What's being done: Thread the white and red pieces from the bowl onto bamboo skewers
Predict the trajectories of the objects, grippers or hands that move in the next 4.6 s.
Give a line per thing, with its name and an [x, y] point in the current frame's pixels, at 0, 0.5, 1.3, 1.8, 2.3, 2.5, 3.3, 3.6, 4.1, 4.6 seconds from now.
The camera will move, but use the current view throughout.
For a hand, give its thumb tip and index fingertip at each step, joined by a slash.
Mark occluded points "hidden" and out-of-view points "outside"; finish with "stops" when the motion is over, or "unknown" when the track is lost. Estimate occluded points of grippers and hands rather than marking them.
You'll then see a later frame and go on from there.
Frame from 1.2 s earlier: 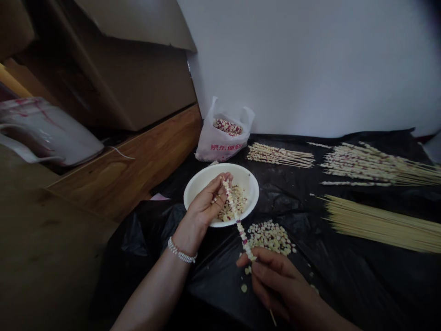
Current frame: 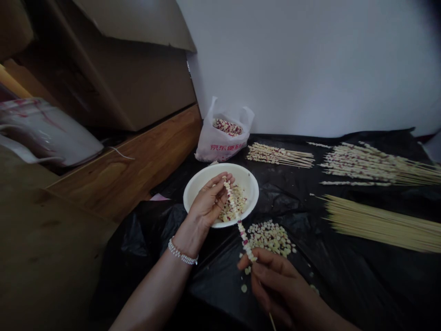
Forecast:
left hand: [226, 180]/[225, 172] [221, 177]/[228, 173] [227, 183]/[231, 175] [225, 188]/[225, 174] [216, 183]/[223, 178] [221, 185]/[224, 178] [227, 187]/[227, 173] [224, 187]/[228, 176] [225, 187]/[224, 172] [221, 178]/[221, 170]

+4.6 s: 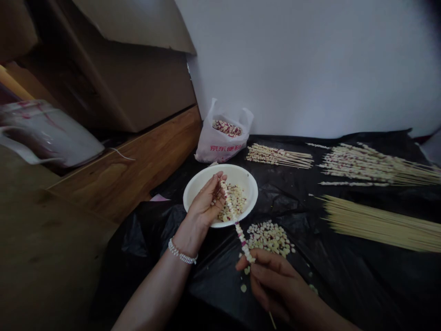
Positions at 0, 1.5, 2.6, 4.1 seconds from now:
bamboo skewer full of kernels: [243, 242] [245, 242] [243, 243] [297, 151]
right hand: [246, 261]/[238, 272] [249, 261]/[240, 269] [246, 262]/[239, 272] [304, 171]/[303, 168]

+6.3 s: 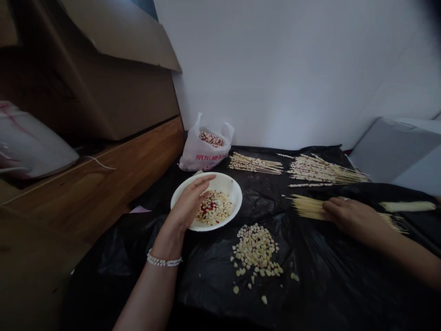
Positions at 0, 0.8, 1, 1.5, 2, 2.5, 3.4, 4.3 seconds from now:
bamboo skewer with few kernels: hidden [242, 208] [246, 204] [267, 195] [281, 226] [257, 238] [242, 233] [242, 235]
left hand: [209, 182]/[214, 177] [230, 212]/[230, 204] [230, 211]/[229, 210] [221, 187]/[219, 191] [209, 185]/[208, 183] [217, 186]/[220, 182] [213, 187]/[213, 178] [221, 190]/[219, 183]
right hand: [330, 211]/[329, 218] [243, 213]/[234, 212] [244, 207]/[234, 205] [259, 201]/[247, 194] [265, 189]/[256, 197] [236, 207]/[226, 216] [225, 207]/[217, 214] [226, 204]/[220, 211]

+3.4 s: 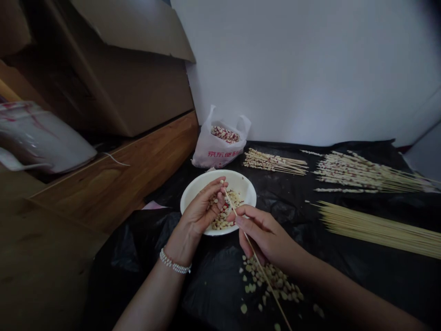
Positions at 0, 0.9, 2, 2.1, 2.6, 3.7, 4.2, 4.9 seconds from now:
bamboo skewer with few kernels: [252, 248] [253, 251] [250, 246] [251, 247] [257, 241] [239, 244] [249, 246] [251, 250]
left hand: [223, 188]/[223, 178] [231, 192]/[229, 185] [210, 181]/[215, 174] [209, 181]/[214, 174] [222, 187]/[224, 181] [222, 193]/[223, 177] [221, 197]/[224, 179] [221, 191]/[222, 179]
right hand: [234, 215]/[225, 221] [236, 211]/[228, 218] [230, 241]/[227, 250] [234, 249]/[233, 264] [237, 232]/[238, 254] [229, 239]/[228, 248] [243, 246]/[240, 255] [245, 251]/[242, 261]

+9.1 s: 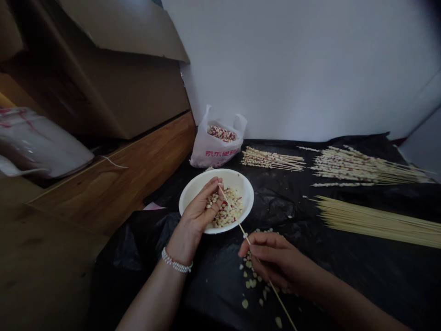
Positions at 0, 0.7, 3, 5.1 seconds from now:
bamboo skewer with few kernels: [252, 247] [249, 244] [250, 219] [244, 241]
handful of white and red kernels: [213, 200] [213, 201] [227, 213] [211, 199]
right hand: [246, 245]/[240, 258] [243, 244]/[238, 252] [250, 226]/[239, 228] [243, 251]/[238, 264]

